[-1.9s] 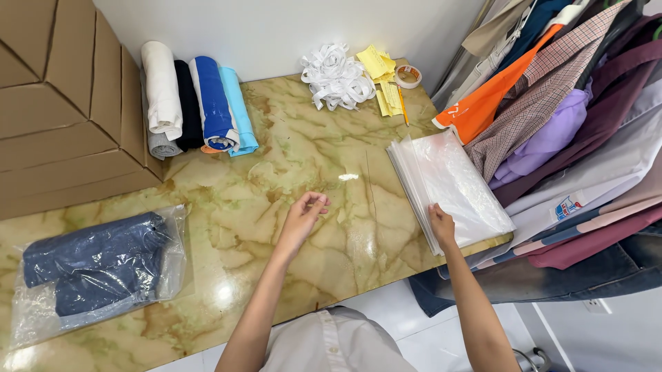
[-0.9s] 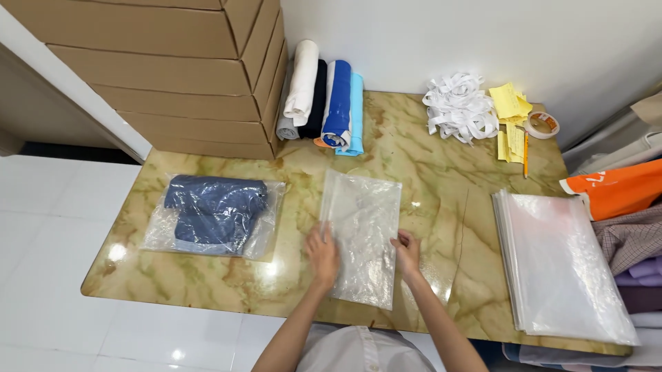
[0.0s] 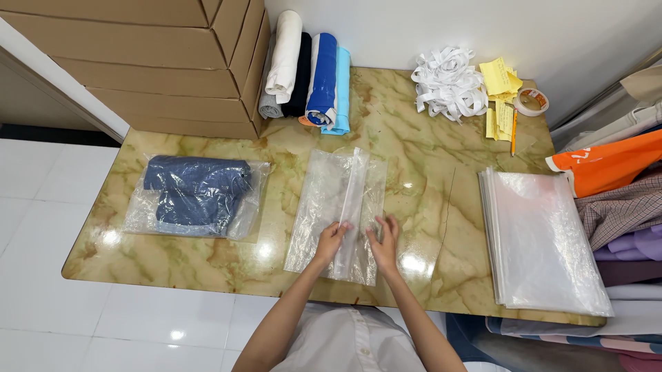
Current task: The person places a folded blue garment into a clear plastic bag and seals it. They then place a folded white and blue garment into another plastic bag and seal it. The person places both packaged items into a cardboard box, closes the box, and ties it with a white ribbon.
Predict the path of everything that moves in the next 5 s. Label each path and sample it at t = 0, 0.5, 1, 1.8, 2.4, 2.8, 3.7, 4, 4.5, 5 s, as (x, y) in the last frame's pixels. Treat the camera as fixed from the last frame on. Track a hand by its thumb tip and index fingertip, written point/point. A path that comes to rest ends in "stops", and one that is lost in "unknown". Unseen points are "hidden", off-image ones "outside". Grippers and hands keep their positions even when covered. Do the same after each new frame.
clear plastic zip bag: (339, 215) (342, 219) (374, 222) (280, 201) (291, 220) (275, 219) (265, 218) (266, 220) (274, 222) (273, 220)
left hand: (347, 224)/(354, 229) (327, 219)/(322, 212) (375, 223)/(363, 223) (223, 198)/(194, 189) (346, 235)/(335, 209) (334, 194)/(334, 201) (303, 168)/(305, 166) (283, 170)/(283, 177) (251, 162)/(253, 169) (221, 167)/(226, 174)
right hand: (367, 226)/(377, 214) (369, 221)/(373, 207) (399, 223)/(404, 219) (357, 200)/(356, 200) (381, 233)/(384, 225) (328, 225)/(333, 206) (295, 175)/(294, 161) (287, 177)/(289, 177) (340, 215)/(343, 213) (363, 235)/(363, 235)

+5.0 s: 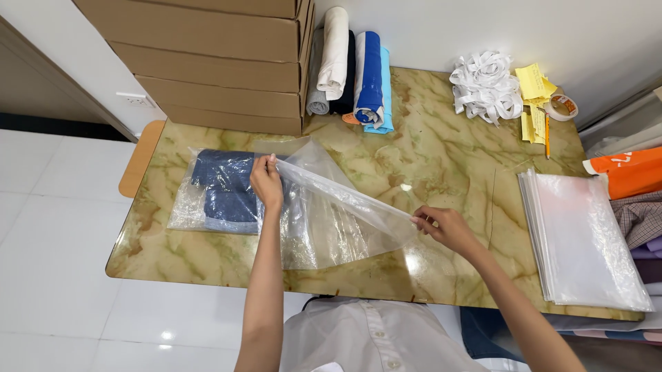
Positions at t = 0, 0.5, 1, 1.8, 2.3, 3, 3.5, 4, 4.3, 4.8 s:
clear plastic zip bag: (326, 207) (316, 201) (319, 205) (331, 203) (309, 194) (307, 184) (307, 189) (311, 192) stops
rolled blue and white garment: (368, 77) (368, 77) (368, 77) (368, 77) (368, 77) (369, 72) (372, 74) (419, 155) (434, 170) (430, 180)
left hand: (272, 154)/(275, 161) (356, 171)/(331, 169) (359, 176)/(366, 184) (351, 179)/(352, 179) (326, 166)/(327, 168) (327, 158)/(328, 158) (329, 161)/(329, 162) (339, 166)/(339, 167) (348, 167)/(346, 170) (347, 168)/(345, 171)
right hand: (416, 222)/(416, 222) (393, 223)/(395, 221) (395, 231)/(395, 227) (402, 181)/(404, 181) (386, 130)/(393, 135) (356, 98)/(385, 106) (361, 101)/(383, 102) (412, 181)/(426, 186) (413, 188)/(431, 211) (448, 191)/(442, 159)

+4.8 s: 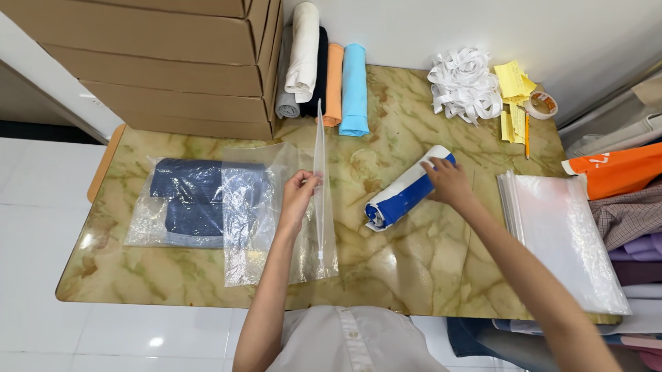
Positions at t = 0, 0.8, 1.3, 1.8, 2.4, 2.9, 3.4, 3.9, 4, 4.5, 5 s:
clear plastic zip bag: (279, 212) (283, 210) (286, 212) (289, 213) (314, 215) stops
rolled blue and white garment: (410, 188) (411, 195) (398, 198) (397, 198) (432, 219) (440, 206) (439, 202) (429, 209) (429, 212) (448, 225) (446, 225)
left hand: (320, 180)/(318, 183) (335, 186)/(335, 187) (343, 191)/(342, 194) (343, 192)/(343, 194) (386, 213)/(383, 215) (394, 217)/(389, 219) (400, 210)/(395, 216) (399, 205)/(399, 210) (393, 200)/(393, 209) (378, 195)/(380, 204) (392, 200)/(390, 207)
right hand: (429, 198)/(423, 164) (405, 191)/(421, 200) (384, 192)/(411, 195) (382, 188)/(418, 191) (416, 213)/(439, 210) (440, 201)/(438, 211) (432, 201)/(438, 194) (425, 211)/(426, 194) (425, 213)/(426, 195) (443, 225)/(440, 205) (436, 230)/(432, 204)

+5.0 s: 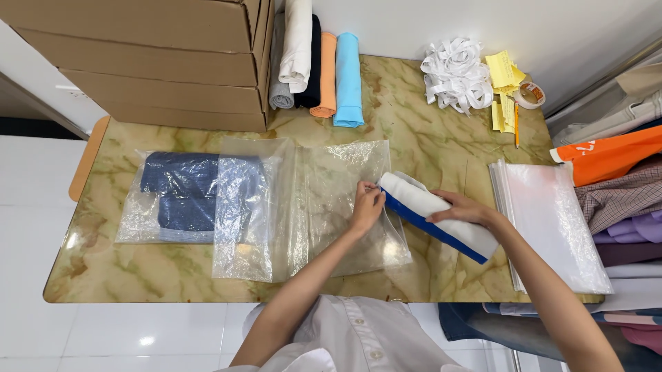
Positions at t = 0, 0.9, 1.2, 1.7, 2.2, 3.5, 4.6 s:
clear plastic zip bag: (305, 209) (306, 200) (306, 193) (300, 186) (309, 184) (330, 202) (334, 212)
rolled blue and white garment: (437, 216) (374, 200) (374, 197) (358, 182) (368, 193) (364, 206) (368, 215)
left hand: (383, 192)/(380, 200) (390, 220)/(382, 221) (384, 240)/(373, 241) (378, 226)/(369, 226) (371, 250)/(359, 244) (402, 263)/(396, 261) (399, 253)/(389, 232)
right hand: (426, 221)/(422, 196) (376, 194)/(376, 194) (365, 193)/(367, 201) (350, 172)/(348, 186) (356, 184)/(359, 193) (357, 239)/(359, 235) (432, 214)/(421, 223)

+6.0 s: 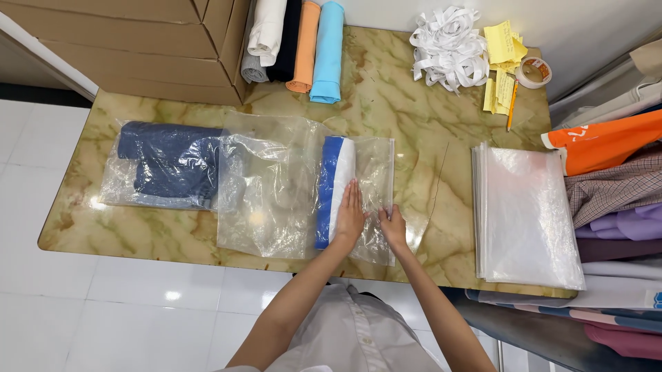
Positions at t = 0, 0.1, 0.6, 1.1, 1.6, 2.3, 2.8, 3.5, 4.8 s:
clear plastic zip bag: (305, 191) (305, 191) (303, 188) (298, 188) (297, 187) (298, 186) (299, 186) (300, 188) (337, 184)
rolled blue and white garment: (336, 192) (335, 192) (332, 190) (325, 191) (322, 191) (320, 191) (320, 191) (318, 186) (342, 188)
left hand: (373, 214)/(359, 191) (376, 215)/(361, 192) (373, 214)/(362, 193) (368, 217)/(357, 194) (368, 217)/(357, 195) (368, 217)/(356, 194) (367, 217)/(356, 194) (353, 190)/(353, 167) (379, 172)/(369, 155)
right hand: (379, 208)/(382, 212) (379, 209)/(381, 214) (379, 209)/(380, 214) (377, 207)/(381, 212) (376, 208)/(378, 215) (377, 208)/(378, 214) (378, 208)/(379, 213) (384, 183)/(383, 191) (418, 159)/(410, 168)

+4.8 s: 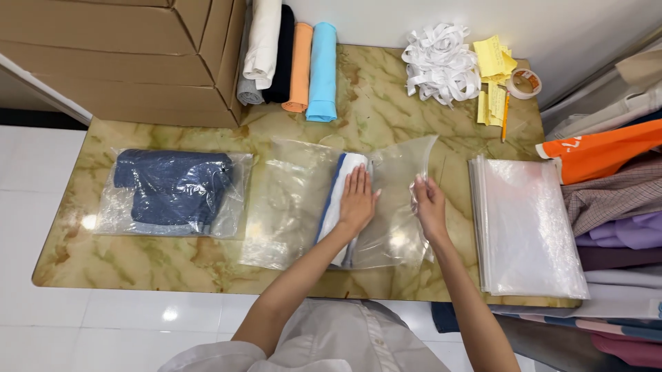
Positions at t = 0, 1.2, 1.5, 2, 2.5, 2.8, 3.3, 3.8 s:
clear plastic zip bag: (339, 205) (417, 157) (406, 178) (341, 197) (332, 199) (335, 196) (335, 205) (321, 204)
rolled blue and white garment: (344, 209) (357, 201) (315, 193) (270, 193) (264, 192) stops
left hand: (381, 191)/(369, 173) (347, 186)/(362, 199) (316, 184)/(322, 193) (278, 193)/(248, 181) (364, 213)/(366, 221) (413, 240)/(418, 253) (411, 258)/(413, 270) (381, 253)/(381, 264)
right hand: (419, 178)/(411, 187) (482, 80)/(478, 79) (488, 111)/(482, 113) (414, 206)/(413, 204) (414, 218)/(417, 221) (417, 227)/(420, 229) (413, 255)/(416, 264) (380, 220)/(384, 228)

